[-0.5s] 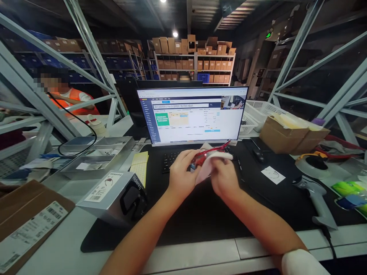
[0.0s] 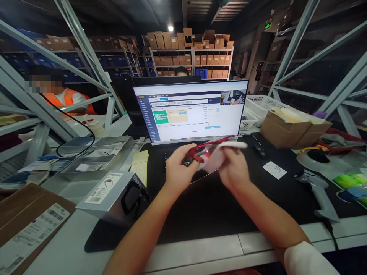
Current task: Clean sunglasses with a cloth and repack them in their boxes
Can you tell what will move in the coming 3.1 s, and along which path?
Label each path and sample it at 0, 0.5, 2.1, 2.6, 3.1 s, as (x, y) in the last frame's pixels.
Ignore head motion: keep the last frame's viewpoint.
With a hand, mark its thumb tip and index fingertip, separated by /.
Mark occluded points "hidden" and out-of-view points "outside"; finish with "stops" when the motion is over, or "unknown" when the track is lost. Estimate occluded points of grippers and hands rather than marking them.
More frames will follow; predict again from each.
red and black sunglasses: (200, 153) (180, 161) (197, 165) (202, 169) (192, 165)
white cleaning cloth: (220, 155) (238, 143) (215, 183) (221, 184) hidden
left hand: (196, 157)/(194, 144) (186, 162)/(193, 142) (202, 175)/(201, 160) (213, 177)/(211, 163) (198, 161)/(187, 150)
right hand: (221, 147)/(221, 146) (245, 140)/(244, 151) (203, 179)/(206, 181) (212, 175)/(216, 181) unknown

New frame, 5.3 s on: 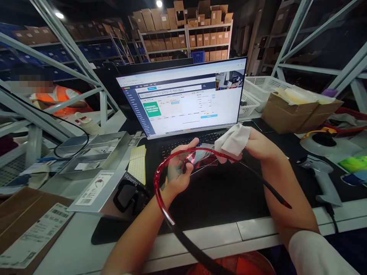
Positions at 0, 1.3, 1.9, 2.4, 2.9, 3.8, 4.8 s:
red and black sunglasses: (189, 159) (192, 166) (191, 164) (191, 165) (167, 159) (191, 161) (200, 163)
white cleaning cloth: (232, 142) (203, 155) (204, 156) (205, 164) (228, 147) (232, 166) (208, 171)
left hand: (192, 165)/(190, 149) (199, 169)/(186, 160) (201, 169)/(188, 159) (202, 171)/(190, 158) (171, 164)/(167, 146) (197, 169)/(206, 161) (202, 166)/(204, 151)
right hand: (226, 143)/(226, 150) (199, 152)/(196, 150) (204, 149)/(201, 152) (202, 154)/(202, 158) (226, 142)/(224, 143) (229, 173)/(234, 189) (196, 162)/(208, 166)

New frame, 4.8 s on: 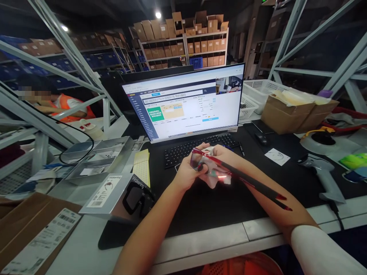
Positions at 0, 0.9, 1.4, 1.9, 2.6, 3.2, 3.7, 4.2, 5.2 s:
red and black sunglasses: (205, 163) (183, 163) (193, 161) (188, 157) (204, 167) (168, 141) (183, 141) (163, 140) (183, 147)
white cleaning cloth: (214, 170) (212, 157) (211, 150) (236, 144) (209, 168) (266, 119) (294, 143) stops
left hand: (207, 166)/(209, 152) (190, 158)/(180, 144) (201, 163)/(189, 153) (194, 159)/(192, 145) (207, 169)/(207, 153) (179, 140)/(171, 134) (185, 142)/(181, 137) (161, 140)/(159, 140) (177, 143)/(185, 138)

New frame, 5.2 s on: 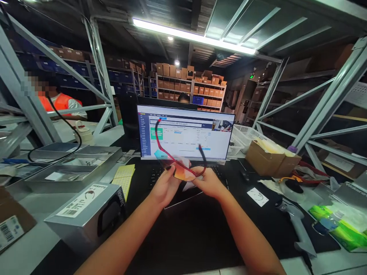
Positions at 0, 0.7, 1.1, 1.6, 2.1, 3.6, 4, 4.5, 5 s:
red and black sunglasses: (179, 168) (196, 178) (176, 165) (170, 160) (172, 162) (182, 175) (180, 168) (185, 170) (176, 161)
narrow translucent temple sleeve: (190, 180) (199, 170) (218, 170) (217, 164) (225, 177) (229, 192) (207, 163) (199, 168) (182, 161)
left hand: (175, 163)/(182, 161) (197, 181)/(200, 175) (177, 163)/(175, 159) (171, 163)/(165, 153) (172, 165)/(168, 154) (184, 178)/(181, 166) (182, 166)/(178, 163) (183, 173)/(182, 164) (176, 165)/(172, 159)
right hand: (191, 178)/(188, 178) (199, 169)/(196, 169) (215, 159)/(215, 161) (216, 161)/(213, 162) (216, 161)/(214, 163) (203, 178)/(210, 184) (204, 167)/(202, 169) (225, 153)/(213, 154) (197, 182)/(199, 185)

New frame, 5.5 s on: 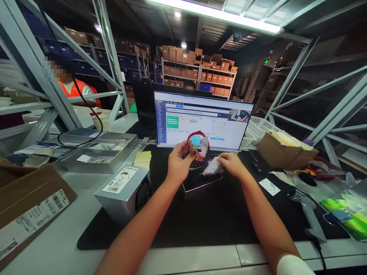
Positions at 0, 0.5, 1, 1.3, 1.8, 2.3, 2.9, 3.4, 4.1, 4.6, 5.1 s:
red and black sunglasses: (196, 147) (197, 146) (211, 155) (207, 150) (211, 160) (217, 166) (215, 169) (215, 176) hidden hidden hidden
thin white protective bag: (212, 167) (241, 154) (213, 181) (221, 169) (217, 168) (221, 174) (216, 176) (215, 179) (223, 181) (246, 176) (243, 177)
grey pouch with blue drawstring: (216, 169) (216, 169) hidden hidden hidden hidden hidden hidden hidden (206, 167) (204, 164)
left hand: (197, 151)/(191, 143) (198, 150)/(193, 142) (212, 162)/(207, 156) (210, 158)/(202, 153) (214, 165)/(207, 155) (218, 172)/(211, 166) (204, 167)/(196, 176) (200, 164)/(194, 174) (206, 150)/(208, 159) (218, 162)/(215, 162) unknown
right hand: (218, 159)/(217, 164) (240, 167)/(242, 171) (214, 165)/(218, 169) (220, 153)/(219, 160) (221, 165)/(221, 175) (223, 161)/(224, 168) (220, 163)/(225, 170) (225, 161)/(228, 172) (217, 165)/(215, 169) (233, 154)/(233, 164) (230, 156)/(229, 164)

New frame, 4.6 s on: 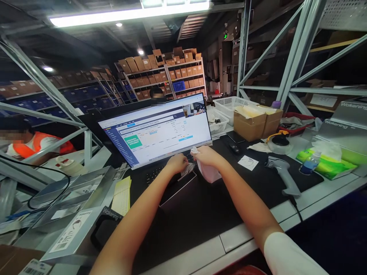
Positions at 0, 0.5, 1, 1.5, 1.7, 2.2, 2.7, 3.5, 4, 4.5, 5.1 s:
thin white protective bag: (209, 169) (206, 171) (208, 169) (187, 187) (189, 192) (210, 154) (172, 177) (167, 174) (166, 184) (167, 173) hidden
grey pouch with blue drawstring: (187, 169) (183, 168) (178, 167) (158, 195) (160, 195) (164, 206) (164, 205) (145, 203) (154, 195) (165, 181) (165, 180)
right hand: (191, 153)/(196, 161) (189, 155)/(192, 163) (192, 152)/(194, 160) (174, 172)/(167, 176) (168, 184)/(179, 191) (225, 129)/(214, 141) (194, 178)/(183, 181) (168, 177)/(160, 165) (157, 185)/(159, 186) (168, 169)/(171, 174) (167, 185)/(170, 181)

